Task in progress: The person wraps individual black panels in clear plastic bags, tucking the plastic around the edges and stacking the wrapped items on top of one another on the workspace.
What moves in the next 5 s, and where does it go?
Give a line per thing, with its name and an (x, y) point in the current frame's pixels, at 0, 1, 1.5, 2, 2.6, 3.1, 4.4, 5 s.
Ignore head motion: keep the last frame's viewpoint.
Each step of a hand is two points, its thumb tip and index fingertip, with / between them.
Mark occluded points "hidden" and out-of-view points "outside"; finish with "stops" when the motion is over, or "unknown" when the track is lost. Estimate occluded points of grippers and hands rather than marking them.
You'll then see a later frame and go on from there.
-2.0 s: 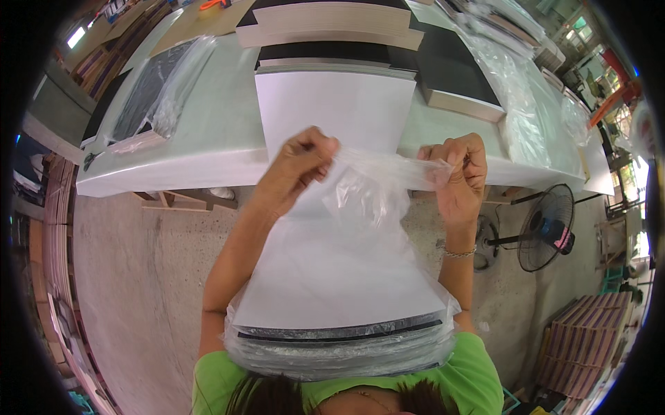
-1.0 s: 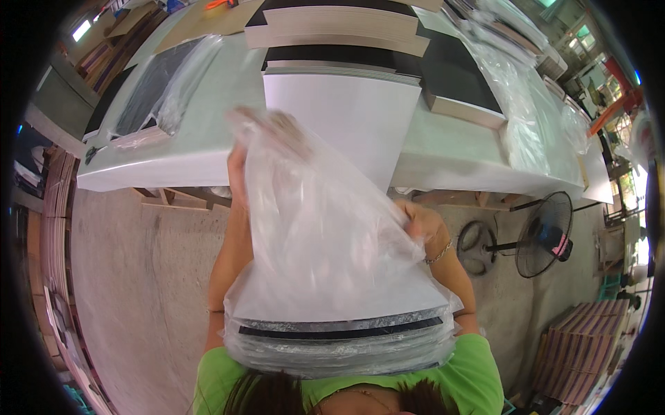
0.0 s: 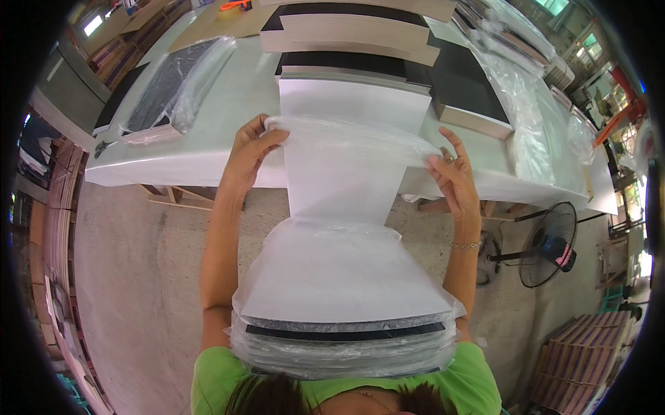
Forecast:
black panel with white back: (348, 156) (342, 183) (338, 281) (341, 279) (338, 273) stops
clear plastic bag: (351, 150) (340, 165) (337, 275) (341, 277) (344, 273) (337, 272) stops
bunch of clear plastic bags: hidden hidden hidden hidden hidden (526, 145) (524, 137) (430, 216)
left hand: (278, 136)/(280, 120) (257, 157)/(267, 128) (281, 231)/(283, 209) (289, 211)/(291, 202) (300, 210)/(299, 207) (292, 220)/(292, 217) (292, 172)/(299, 160) (411, 205)/(430, 173)
right hand: (433, 159)/(440, 130) (453, 164)/(442, 148) (404, 231)/(401, 214) (389, 221)/(389, 209) (384, 224)/(386, 213) (531, 161)/(531, 159) (535, 139)/(534, 140) (457, 158)/(451, 162)

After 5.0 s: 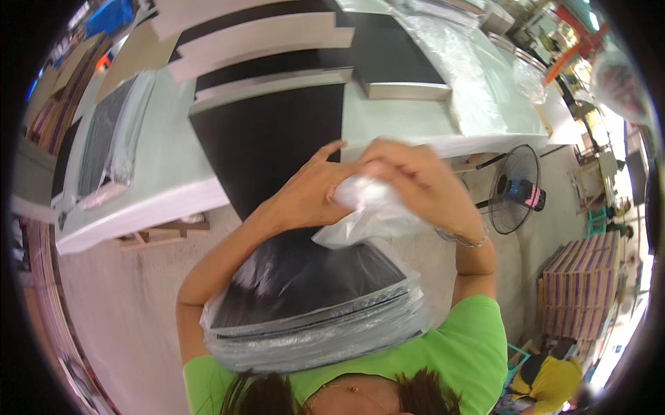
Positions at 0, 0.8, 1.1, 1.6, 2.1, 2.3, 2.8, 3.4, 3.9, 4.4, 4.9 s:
bunch of clear plastic bags: (369, 213) (293, 198) (292, 198) (287, 202) (298, 209) (298, 209) (391, 181) (392, 206) (329, 185) (332, 206) (329, 209)
clear plastic bag: hidden hidden hidden hidden hidden hidden (283, 203) (298, 212) (298, 234) stops
left hand: (350, 202)/(363, 166) (276, 177)/(270, 177) (260, 183)/(261, 186) (276, 186)/(281, 194) (284, 188)/(286, 191) (281, 193)/(286, 196) (216, 200)/(221, 195) (265, 198)/(274, 206) (293, 214)/(287, 212) (277, 209)/(273, 210) (281, 207)/(273, 213)
right hand: (380, 154)/(377, 156) (304, 157)/(303, 133) (308, 158)/(311, 141) (289, 203)/(287, 177) (302, 194)/(301, 174) (303, 193)/(301, 177) (425, 196)/(421, 187) (384, 179)/(393, 182) (302, 212)/(290, 202) (308, 211)/(303, 195) (300, 216)/(297, 208)

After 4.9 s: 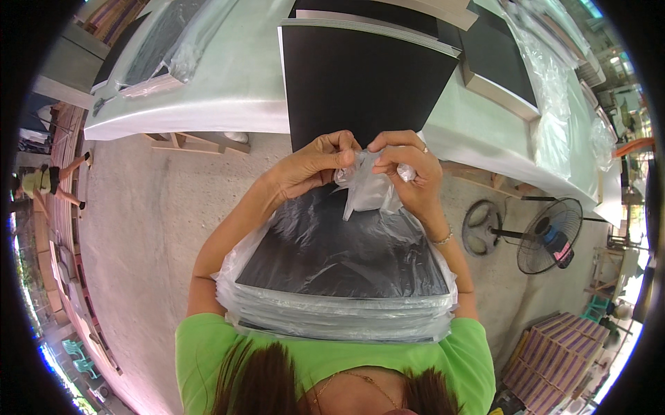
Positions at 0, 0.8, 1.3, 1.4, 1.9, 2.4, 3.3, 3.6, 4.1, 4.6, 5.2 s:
black panel with white back: (362, 98) (362, 98) (362, 98) (362, 98) (362, 98) (362, 98) (349, 104) (346, 113) (341, 178) (343, 234) (346, 241)
bunch of clear plastic bags: (405, 174) (410, 171) (435, 181) (429, 195) (457, 233) (445, 217) (441, 150) (445, 143) (449, 204) (422, 207) (438, 166)
clear plastic bag: (367, 187) (372, 185) (396, 187) (394, 194) (368, 194) (385, 172) (362, 68) (354, 77) (345, 155) (343, 231) (346, 242)
left hand: (357, 154)/(343, 156) (349, 135)/(341, 145) (386, 188)/(390, 158) (380, 176)/(385, 164) (280, 154)/(319, 160) (293, 173)/(335, 166) (269, 64)/(286, 25) (247, 93)/(268, 42) (260, 153)/(271, 124) (281, 173)/(283, 172) (314, 155)/(311, 157)
right hand: (371, 170)/(374, 160) (388, 170)/(384, 156) (414, 152)/(415, 148) (406, 177)/(405, 171) (446, 202)/(424, 181) (456, 174)/(432, 156) (474, 107)/(477, 77) (472, 102)/(467, 61) (471, 164)/(454, 140) (418, 185)/(411, 186) (519, 143)/(458, 101)

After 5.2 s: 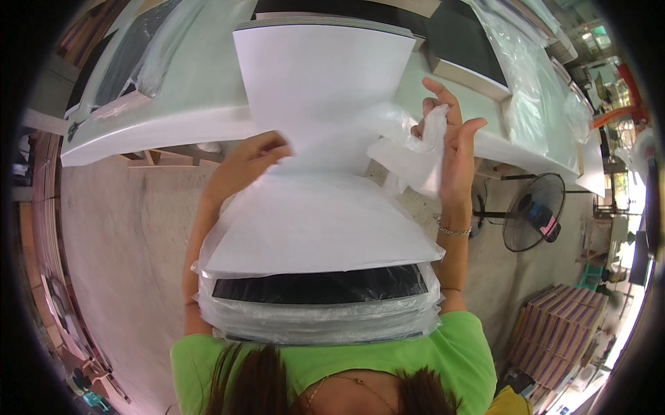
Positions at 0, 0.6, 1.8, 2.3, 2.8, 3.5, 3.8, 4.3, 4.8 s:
bunch of clear plastic bags: (410, 154) (365, 151) (365, 161) (367, 161) (372, 164) (463, 207) (485, 214) (382, 179) (396, 182)
clear plastic bag: hidden hidden hidden hidden hidden (339, 170) (363, 188) (350, 201) (356, 198)
left hand: (285, 156)/(283, 158) (366, 150)/(362, 150) (350, 144)/(346, 150) (354, 160)/(351, 165) (356, 165)/(350, 170) (291, 125)/(302, 137) (334, 159)/(329, 163) (351, 180)/(348, 175) (348, 166)/(349, 171)
right hand: (491, 122)/(426, 87) (419, 150)/(368, 91) (388, 131)/(381, 125) (373, 144)/(376, 127) (388, 147)/(384, 135) (535, 219)/(531, 211) (525, 191)/(515, 182) (353, 179)/(353, 157) (360, 178)/(361, 169)

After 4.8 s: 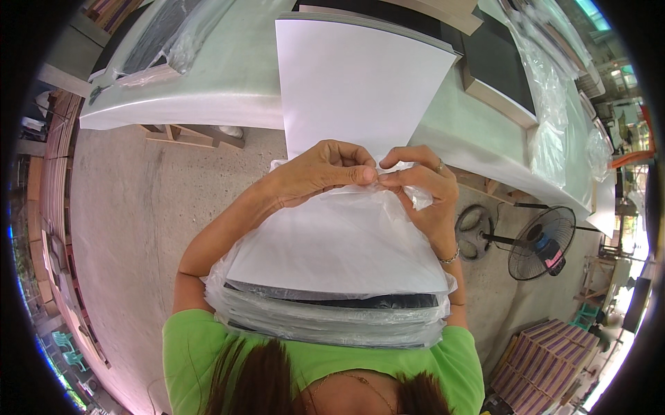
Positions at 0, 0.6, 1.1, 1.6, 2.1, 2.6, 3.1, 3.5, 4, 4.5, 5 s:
bunch of clear plastic bags: (418, 195) (400, 188) (423, 175) (426, 176) (411, 183) (401, 183) (421, 160) (463, 215) (469, 226) (441, 209) (451, 217)
clear plastic bag: (376, 205) (366, 197) (367, 188) (362, 184) (358, 184) (356, 191) (365, 176) (368, 184) (372, 173) (340, 138) (341, 129)
left hand: (374, 173)/(373, 178) (383, 160)/(382, 175) (377, 164)/(377, 151) (373, 151)/(375, 132) (368, 174)/(366, 134) (366, 168)/(366, 129) (352, 136)/(349, 119) (341, 118)/(351, 139) (296, 94)/(322, 107) (255, 71)/(289, 65) (242, 114)/(267, 98)
right hand: (383, 186)/(386, 177) (392, 180)/(383, 159) (393, 159)/(404, 153) (392, 157)/(401, 151) (374, 171)/(382, 150) (369, 175)/(370, 160) (391, 145)/(393, 142) (433, 186)/(399, 171) (478, 163)/(442, 164) (456, 159)/(420, 163) (468, 159)/(434, 145)

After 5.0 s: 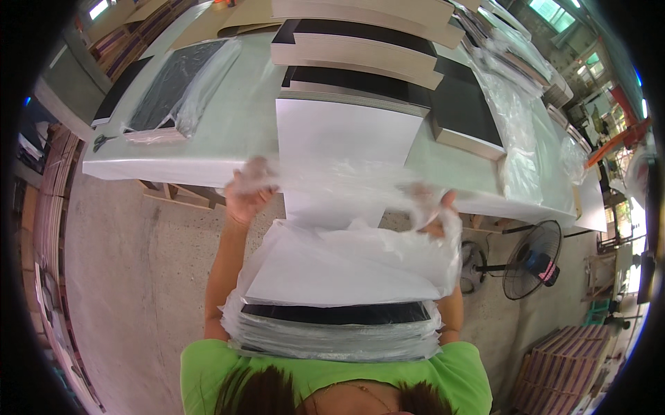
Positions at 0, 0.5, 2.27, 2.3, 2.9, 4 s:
black panel with white back: (343, 156) (350, 162) (335, 276) stops
bunch of clear plastic bags: (436, 254) (412, 213) (459, 217) (461, 215) (406, 204) (381, 202)
clear plastic bag: (338, 192) (358, 133) (335, 273) stops
left hand: (250, 178)/(270, 164) (277, 126)/(288, 99) (332, 169)/(336, 166) (347, 171)/(352, 166) (400, 214)/(394, 205) (368, 169)/(362, 178)
right hand: (445, 203)/(415, 196) (437, 153)/(443, 147) (535, 162)/(491, 136) (535, 160)/(488, 131) (487, 200)/(442, 122) (415, 171)/(416, 163)

